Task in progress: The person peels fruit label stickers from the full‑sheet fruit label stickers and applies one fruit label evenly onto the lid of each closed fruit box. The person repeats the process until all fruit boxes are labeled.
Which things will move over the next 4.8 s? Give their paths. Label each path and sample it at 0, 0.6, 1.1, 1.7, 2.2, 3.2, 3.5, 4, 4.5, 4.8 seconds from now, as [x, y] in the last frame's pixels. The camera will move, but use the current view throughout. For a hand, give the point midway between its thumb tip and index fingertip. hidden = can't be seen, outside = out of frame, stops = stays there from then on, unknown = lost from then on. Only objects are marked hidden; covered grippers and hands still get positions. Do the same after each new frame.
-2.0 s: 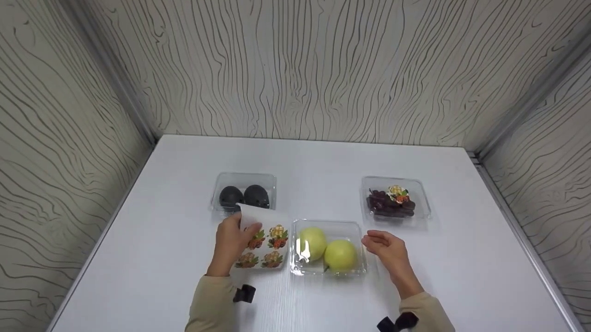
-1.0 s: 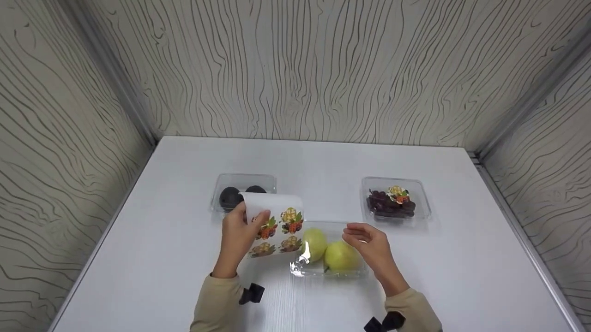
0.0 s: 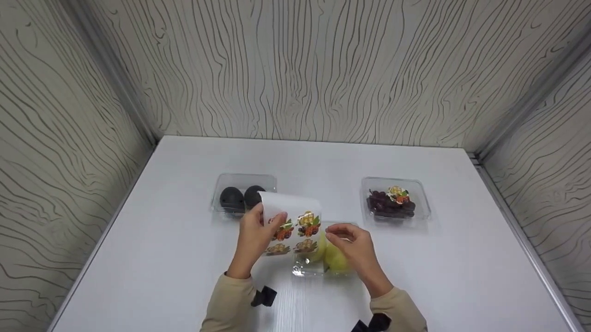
white sheet of fruit stickers: [292, 224] [297, 226] [299, 226] [301, 237] [303, 228] [305, 225] [306, 222] stops
fruit label sticker: [308, 224] [312, 226] [314, 227] [318, 230] [320, 229] [322, 229] [321, 229] [321, 228] [318, 226] [315, 226]
left hand: [290, 220] [295, 222] [296, 225] [306, 233] [312, 236] [312, 235] [312, 231] [310, 229] stops

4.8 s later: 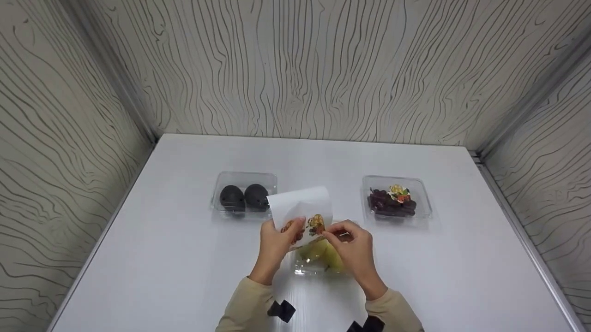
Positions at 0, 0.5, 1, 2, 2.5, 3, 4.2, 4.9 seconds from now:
white sheet of fruit stickers: [302, 219] [298, 221] [298, 228] [302, 230] [333, 243] [375, 272] hidden [405, 297]
fruit label sticker: [316, 225] [314, 228] [317, 230] [352, 211] [370, 204] [373, 204] [418, 210] [419, 211]
left hand: [308, 226] [303, 225] [299, 223] [299, 219] [335, 228] [382, 254] unknown
right hand: [332, 239] [332, 241] [337, 238] [366, 230] [383, 223] [387, 224] [433, 222] [434, 222]

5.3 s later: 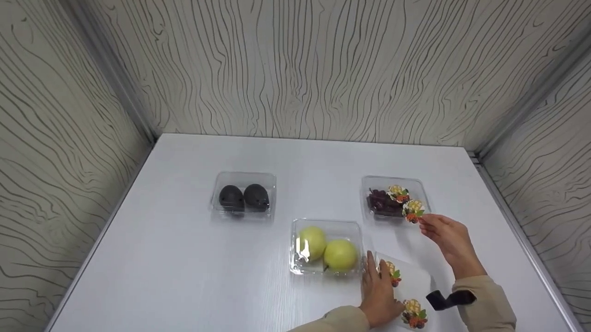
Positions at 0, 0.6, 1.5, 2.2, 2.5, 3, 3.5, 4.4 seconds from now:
fruit label sticker: [414, 211] [404, 210] [392, 214] [373, 217] [361, 221] [347, 227] [337, 237] [329, 242]
left hand: [403, 291] [400, 272] [324, 230] [304, 230] [299, 235] [299, 242] stops
right hand: [428, 223] [418, 224] [407, 227] [389, 231] [377, 235] [363, 238] [354, 246] [344, 250]

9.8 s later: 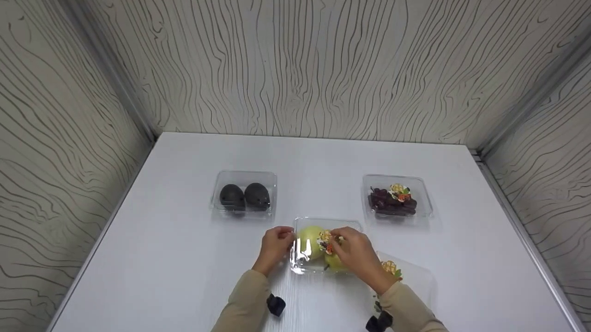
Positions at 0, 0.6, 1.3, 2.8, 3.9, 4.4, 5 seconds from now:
right hand: [336, 246] [330, 248] [322, 250] [331, 249] [336, 250] [339, 248] [355, 241]

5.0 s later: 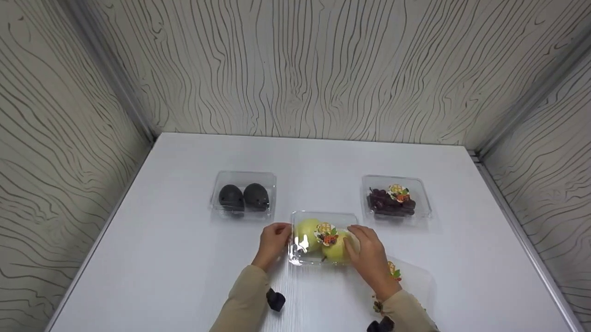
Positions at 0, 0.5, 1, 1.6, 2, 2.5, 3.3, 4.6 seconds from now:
fruit label sticker: [326, 234] [326, 234] [326, 234] [326, 234] [326, 234] [326, 234] [327, 235] [324, 221]
clear box of green pears: [326, 239] [326, 239] [326, 239] [326, 239] [326, 239] [326, 239] [325, 239] [323, 227]
left hand: [298, 235] [298, 235] [298, 234] [298, 235] [298, 235] [297, 238] [298, 250] [297, 238]
right hand: [353, 241] [322, 257] [325, 256] [331, 246] [341, 241] [367, 241] [369, 254] [365, 245]

